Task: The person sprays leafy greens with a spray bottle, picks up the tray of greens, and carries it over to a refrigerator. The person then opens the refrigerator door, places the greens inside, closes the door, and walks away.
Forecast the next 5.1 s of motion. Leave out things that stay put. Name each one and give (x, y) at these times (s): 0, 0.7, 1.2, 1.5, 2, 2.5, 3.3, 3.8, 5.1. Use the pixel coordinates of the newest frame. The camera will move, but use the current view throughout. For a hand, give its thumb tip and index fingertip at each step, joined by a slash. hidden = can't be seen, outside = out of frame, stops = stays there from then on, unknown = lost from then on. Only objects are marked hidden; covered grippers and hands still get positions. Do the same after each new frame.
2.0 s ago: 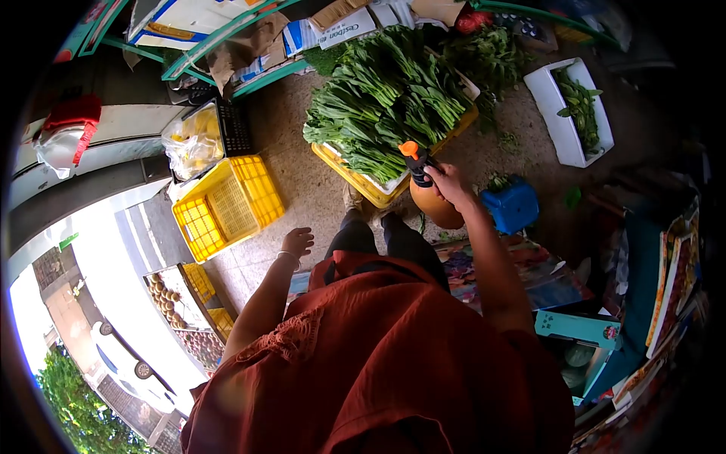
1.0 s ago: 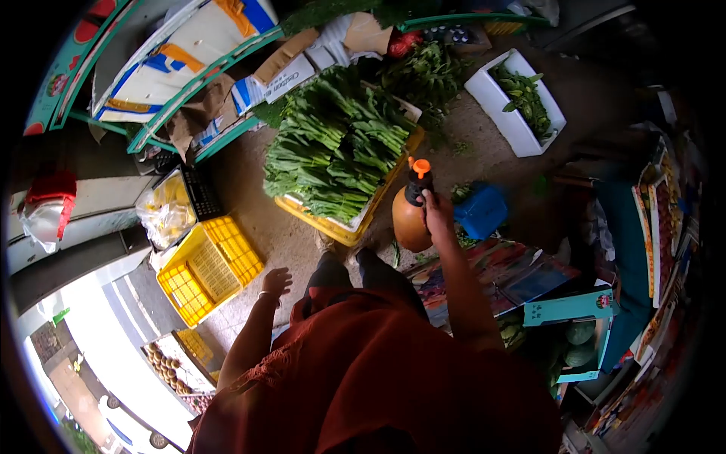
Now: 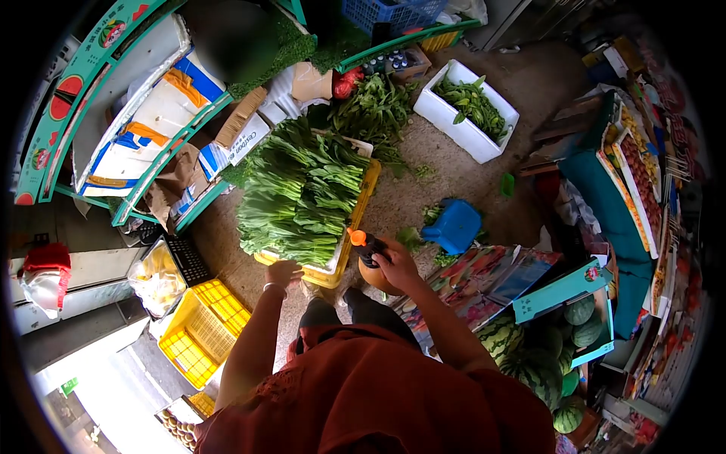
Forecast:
orange spray bottle: (377, 263) (372, 277) (367, 274) (365, 275) (373, 268) (393, 261) (377, 278) (372, 257) (377, 281)
left hand: (292, 261)/(297, 261) (330, 214)/(331, 215) (330, 220)/(339, 223) (326, 234)/(332, 225) (311, 232)/(311, 218) (267, 257)/(271, 242) (250, 305)/(248, 304) (259, 305)/(256, 304) (262, 301)/(263, 298)
right hand: (377, 258)/(378, 255) (367, 286)/(370, 287) (362, 282)/(368, 283) (364, 278)/(367, 280) (372, 261)/(374, 262) (398, 240)/(394, 244) (377, 272)/(383, 275) (368, 251)/(370, 251) (372, 280)/(378, 276)

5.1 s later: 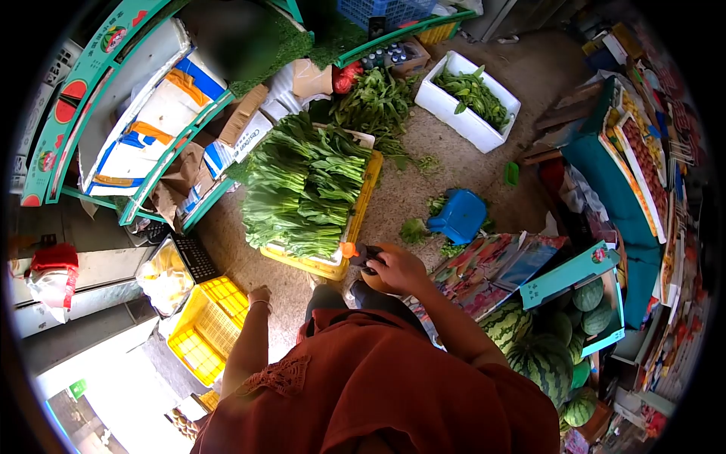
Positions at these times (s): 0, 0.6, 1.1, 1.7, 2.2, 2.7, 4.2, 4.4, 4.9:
orange spray bottle: (378, 264) (397, 237) (399, 268) (411, 247) (379, 213) (350, 243) (362, 249) (372, 265) (421, 248)
right hand: (373, 263)/(379, 259) (398, 224)/(399, 226) (400, 274)/(403, 269) (408, 231)/(411, 237) (378, 192)/(380, 204) (345, 239)/(356, 238) (360, 242)/(367, 240) (367, 266)/(376, 263) (423, 233)/(421, 235)

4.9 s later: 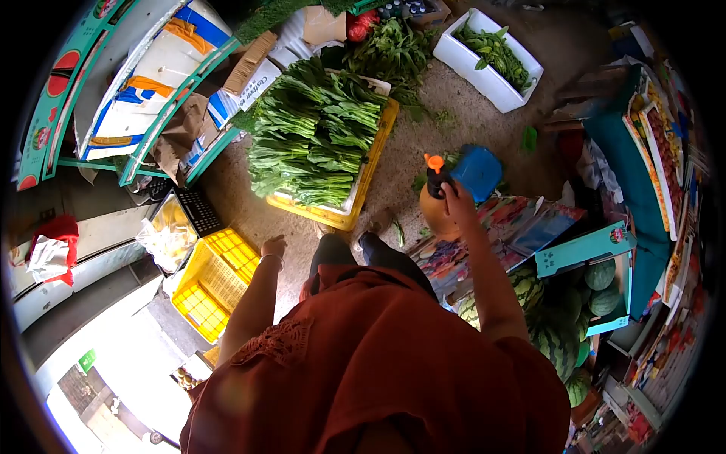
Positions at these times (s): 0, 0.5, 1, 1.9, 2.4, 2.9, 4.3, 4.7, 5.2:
orange spray bottle: (440, 201) (415, 212) (410, 218) (368, 176) (384, 188) (366, 214) (271, 238) (270, 234) (264, 223)
left hand: (283, 243)/(285, 235) (279, 253)/(282, 245) (281, 251)/(284, 242) (282, 265)/(283, 256) (288, 228)/(290, 219) (332, 204)/(339, 192) (276, 267)/(275, 263) (272, 259)/(272, 261) (267, 238)/(267, 238)
right hand: (444, 185)/(440, 187) (414, 209)/(417, 205) (412, 207)/(412, 211) (369, 162)/(370, 171) (384, 178)/(390, 178) (373, 203)/(370, 203) (293, 246)/(306, 245) (334, 227)/(342, 226) (367, 139)/(372, 138)

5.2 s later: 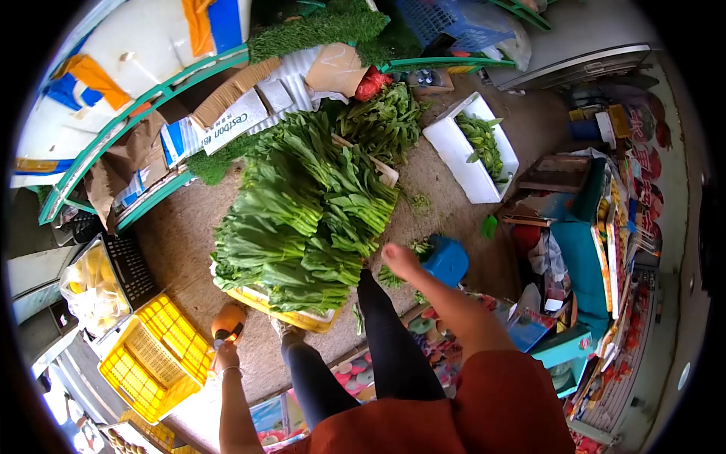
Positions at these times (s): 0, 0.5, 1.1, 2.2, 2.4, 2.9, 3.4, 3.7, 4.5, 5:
white foam tray of leafy greens: (304, 216) (305, 212) (305, 208) (308, 220) (308, 233) (312, 263) (433, 262) (522, 234) (568, 165) (574, 133)
left hand: (233, 344)/(231, 342) (255, 298)/(264, 292) (250, 294)/(260, 285) (234, 301)/(242, 292) (222, 310)/(231, 301) (163, 325)/(170, 313) (187, 292)/(198, 274) (399, 176)/(382, 174) (535, 90)/(525, 95) (539, 68)/(532, 74)
right hand: (382, 253)/(386, 250) (374, 153)/(375, 154) (358, 154)/(360, 153) (377, 174)/(379, 178) (385, 197)/(386, 199) (446, 239)/(443, 244) (536, 277)/(528, 281) (574, 266)/(564, 272) (592, 223)/(586, 227) (604, 185)/(598, 191)

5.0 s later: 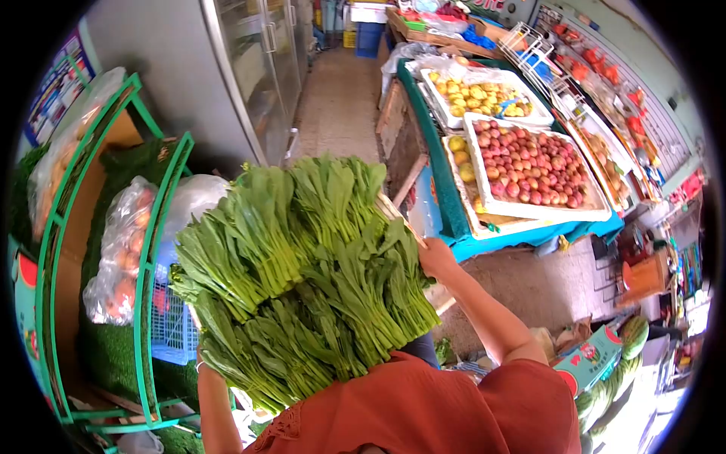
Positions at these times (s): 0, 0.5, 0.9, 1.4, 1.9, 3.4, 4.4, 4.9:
white foam tray of leafy greens: (302, 281) (305, 207) (340, 132) (356, 95) (341, 65) (321, 41) (323, 38) (324, 33)
steel-framed glass refrigerator door: (252, 79) (252, 79) (252, 79) (252, 79) (252, 79) (215, 44) (229, 30) (228, 24)
left hand: (206, 311)/(216, 309) (214, 243)/(224, 244) (256, 172)/(263, 177) (284, 111)/(289, 117) (290, 64)/(289, 76) (278, 53)/(265, 59) (290, 43)/(288, 51) (290, 40)/(290, 44)
right hand: (416, 242)/(421, 252) (400, 172)/(403, 183) (415, 116)/(417, 123) (425, 94)/(425, 100) (402, 67)/(403, 74) (369, 34)/(369, 37) (364, 32)/(365, 35) (364, 26)/(369, 30)

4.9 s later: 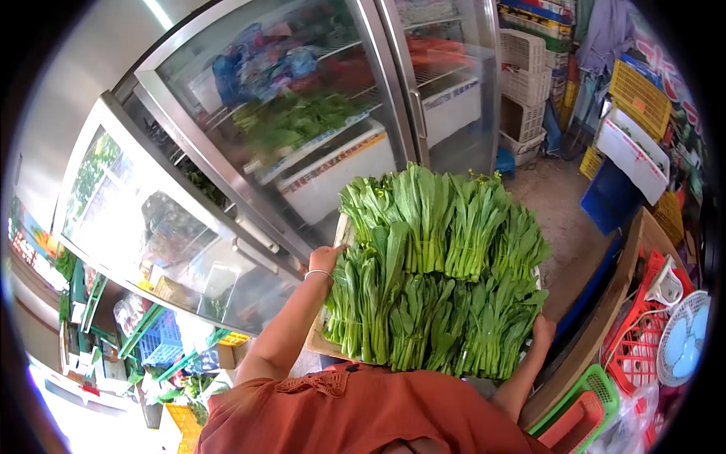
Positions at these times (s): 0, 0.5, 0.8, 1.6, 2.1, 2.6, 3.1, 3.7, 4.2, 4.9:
white foam tray of leafy greens: (434, 275) (426, 273) (419, 273) (377, 286) (287, 305) (218, 297) (175, 270) (165, 268) (168, 276) (163, 293)
steel-framed glass refrigerator door: (165, 227) (71, 348) stops
left hand: (346, 246)/(338, 258) (345, 249)/(338, 259) (340, 257)/(333, 265) (284, 292)/(291, 281) (210, 323)/(217, 317) (181, 370)/(185, 363) (164, 392)/(162, 383) (158, 385)/(156, 376) (146, 389)/(141, 381) (167, 408)/(161, 399)
right hand: (541, 310)/(543, 318) (539, 300)/(539, 310) (538, 300)/(537, 309) (528, 301)/(522, 316) (429, 283)/(427, 288) (298, 189)/(311, 201) (183, 116)/(197, 107) (166, 105)/(173, 102) (174, 111)/(184, 109) (218, 213)/(194, 222)

